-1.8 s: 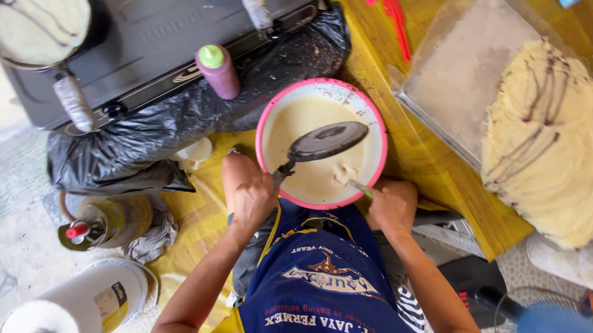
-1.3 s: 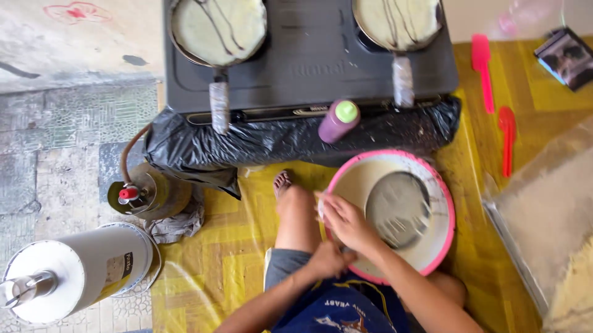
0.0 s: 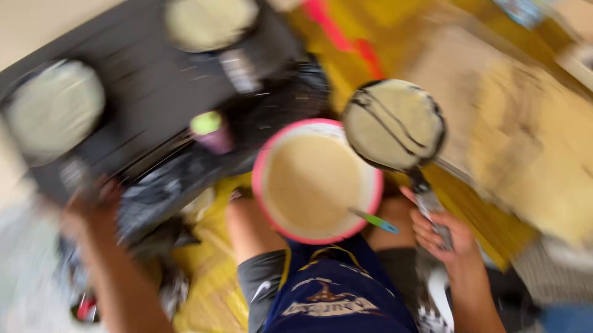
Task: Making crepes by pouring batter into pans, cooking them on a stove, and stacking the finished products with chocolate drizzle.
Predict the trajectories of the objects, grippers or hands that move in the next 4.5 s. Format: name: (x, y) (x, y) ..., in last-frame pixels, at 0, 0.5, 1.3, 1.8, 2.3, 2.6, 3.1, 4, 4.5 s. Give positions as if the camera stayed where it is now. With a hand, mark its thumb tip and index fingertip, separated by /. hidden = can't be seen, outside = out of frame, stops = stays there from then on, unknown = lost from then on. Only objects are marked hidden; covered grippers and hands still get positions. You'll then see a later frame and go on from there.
small black crepe pan with wrapped handle: (395, 125) (495, 121) (210, 115) (132, 220) (318, 176) (343, 183) (287, 161) (281, 167) (291, 160)
ladle with green handle: (369, 217) (369, 217) (369, 217) (369, 217) (369, 217) (369, 217) (369, 217) (357, 208) (377, 186)
purple squeeze bottle with green cap: (212, 133) (212, 133) (210, 131) (209, 130) (367, 206) (387, 221) (349, 151) (210, 126) (210, 126)
left hand: (34, 210)/(87, 183) (168, 225)/(197, 231) (314, 218)/(298, 197) (207, 291)/(206, 293) (307, 246)/(302, 255) (329, 247)/(322, 255) (283, 239)/(284, 248) (277, 243)/(265, 252) (273, 217)/(255, 222)
right hand: (431, 216)/(404, 193) (511, 191)/(527, 164) (310, 189)/(289, 197) (203, 150)/(219, 115) (353, 215)/(354, 180) (375, 224)/(381, 196) (326, 156)/(349, 122) (365, 200)/(376, 208) (417, 201)/(412, 187)

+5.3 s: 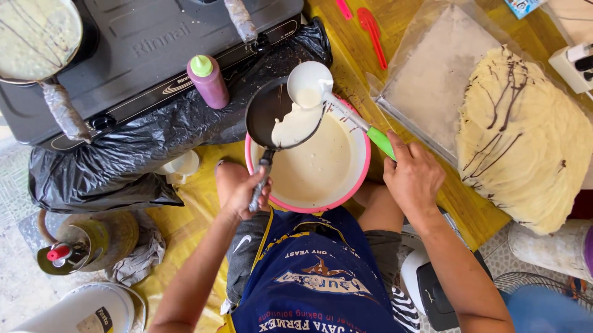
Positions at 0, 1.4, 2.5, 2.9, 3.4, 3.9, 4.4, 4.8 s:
small black crepe pan with wrapped handle: (284, 113) (331, 135) (299, 131) (292, 120) (253, 20) outside outside outside
small black crepe pan with wrapped handle: outside outside outside outside outside (399, 54) (520, 98) (508, 100)
ladle with green handle: (350, 115) (375, 134) (339, 183) (354, 183) stops
left hand: (262, 167)/(270, 182) (294, 189)/(288, 199) (262, 179)/(252, 182) (261, 175)/(250, 177) (254, 102)/(257, 114) (217, 8)/(227, 24) (193, 56)/(232, 69) (267, 142)/(288, 158)
right hand: (394, 157)/(388, 133) (399, 177)/(405, 159) (358, 198)/(353, 188) (299, 59)/(296, 40) outside (426, 136)/(405, 127) (487, 184)/(508, 166) (501, 175)/(524, 152)

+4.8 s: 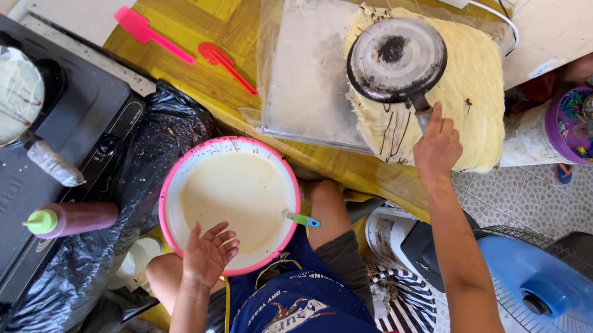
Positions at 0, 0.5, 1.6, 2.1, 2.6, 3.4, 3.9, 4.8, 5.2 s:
small black crepe pan with wrapped handle: (397, 60) (98, 149) (246, 215) (245, 209) (261, 213) (211, 195) outside (204, 196) (212, 191)
ladle with green handle: (298, 218) (298, 218) (298, 218) (298, 218) (298, 218) (298, 218) (298, 218) (297, 186) (256, 205)
purple squeeze bottle with green cap: (74, 219) (74, 219) (310, 233) (298, 302) (317, 224) (286, 188) (100, 212) (93, 214) (93, 214)
left hand: (194, 225)/(225, 224) (252, 234)/(228, 211) (258, 283)/(257, 292) (259, 277)/(259, 285) (269, 278)/(265, 288) (239, 275)/(242, 281) outside (212, 263)/(196, 272) (216, 242)/(218, 254)
right hand: (431, 133)/(438, 104) (229, 203)/(223, 222) (292, 252)/(285, 197) (302, 328)/(284, 290) (294, 240)/(309, 204) (259, 196)/(278, 165) (107, 236)/(95, 192) (336, 176)/(334, 172) (314, 206)/(300, 192)

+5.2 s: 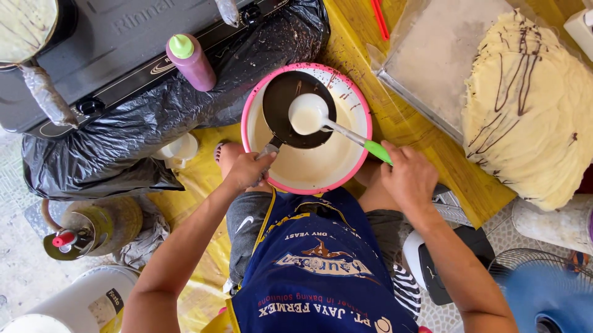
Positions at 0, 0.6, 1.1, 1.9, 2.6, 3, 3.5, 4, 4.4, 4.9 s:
small black crepe pan with wrapped handle: (23, 28) (23, 28) (23, 28) (23, 28) (23, 28) (23, 28) (23, 28) outside outside (399, 96)
small black crepe pan with wrapped handle: (298, 109) (295, 103) (327, 97) (346, 119) (325, 119) (316, 124) (292, 110) (254, 75) outside (16, 40)
ladle with green handle: (347, 133) (354, 104) (349, 120) (395, 119) (351, 164) (349, 175) (355, 177) (360, 180) (365, 182) (365, 182)
left hand: (274, 155)/(266, 168) (277, 164)/(284, 176) (303, 146)/(301, 163) (308, 177)/(299, 186) (269, 173)/(253, 162) (267, 168)/(254, 165) (270, 171)/(258, 175) (245, 171)/(249, 180) (54, 88)/(79, 99) (21, 106)/(68, 98)
right hand: (389, 163)/(386, 144) (394, 144)/(389, 124) (392, 162)/(388, 144) (410, 167)/(419, 150) (375, 184)/(367, 172) (367, 187)/(357, 178) (259, 152)/(254, 143) outside (264, 72)/(232, 59) (430, 188)/(408, 165)

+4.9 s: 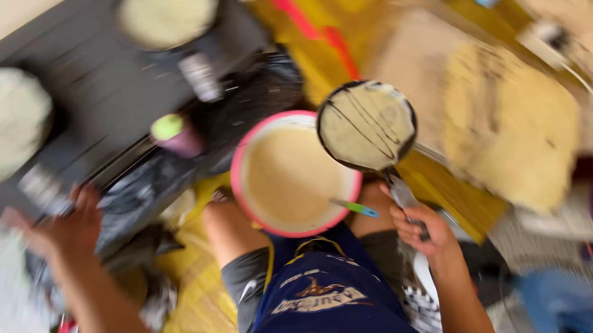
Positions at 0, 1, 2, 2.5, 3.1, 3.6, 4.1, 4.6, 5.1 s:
small black crepe pan with wrapped handle: (367, 126) (402, 70) (212, 194) (333, 181) (277, 164) (93, 232) (278, 178) (285, 159) (280, 142)
ladle with green handle: (352, 206) (352, 206) (352, 206) (352, 206) (352, 206) (352, 206) (355, 206) (367, 181) (339, 165)
purple squeeze bottle with green cap: (177, 137) (177, 137) (261, 159) (379, 222) (326, 176) (171, 137) (194, 147) stops
left hand: (14, 210)/(58, 188) (301, 217)/(299, 200) (234, 274)/(236, 291) (313, 246)/(308, 257) (269, 245)/(270, 255) (191, 282)/(194, 277) (275, 253)/(273, 264) (261, 223)/(244, 229) (270, 200)/(270, 214)
right hand: (410, 211)/(387, 191) (397, 164)/(398, 162) (245, 169)/(255, 138) (359, 225)/(367, 198) (311, 178)/(325, 147) (185, 155)/(194, 113) (368, 205)/(370, 203) (402, 189)/(400, 179) (385, 183)/(375, 167)

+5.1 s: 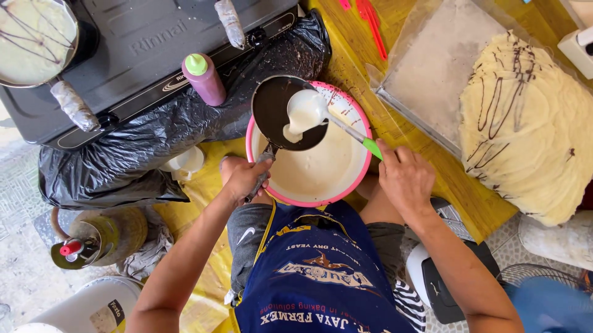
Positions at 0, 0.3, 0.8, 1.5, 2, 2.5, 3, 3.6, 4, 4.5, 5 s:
small black crepe pan with wrapped handle: (290, 113) (288, 113) (324, 96) (344, 142) (306, 128) (302, 118) (296, 110) (296, 110) (307, 124) (293, 120) (258, 4)
ladle with green handle: (345, 128) (351, 111) (354, 134) (392, 140) (364, 166) (348, 174) (343, 149) (361, 164) (343, 184) (339, 173) (339, 173)
left hand: (270, 162)/(267, 177) (268, 168)/(273, 184) (307, 160)/(310, 176) (307, 193)/(300, 204) (273, 183)/(255, 183) (264, 185)/(246, 186) (273, 171)/(267, 181) (275, 169)/(257, 177) (269, 185)/(251, 186) (276, 184)/(266, 191) (257, 86)/(264, 92)
right hand: (387, 160)/(381, 141) (394, 148)/(390, 129) (403, 176)/(397, 156) (409, 183)/(417, 165) (388, 192)/(389, 178) (368, 197)/(366, 184) (367, 193)/(371, 175) (382, 199)/(384, 188) (363, 206)/(356, 192) (333, 133)/(333, 129) outside

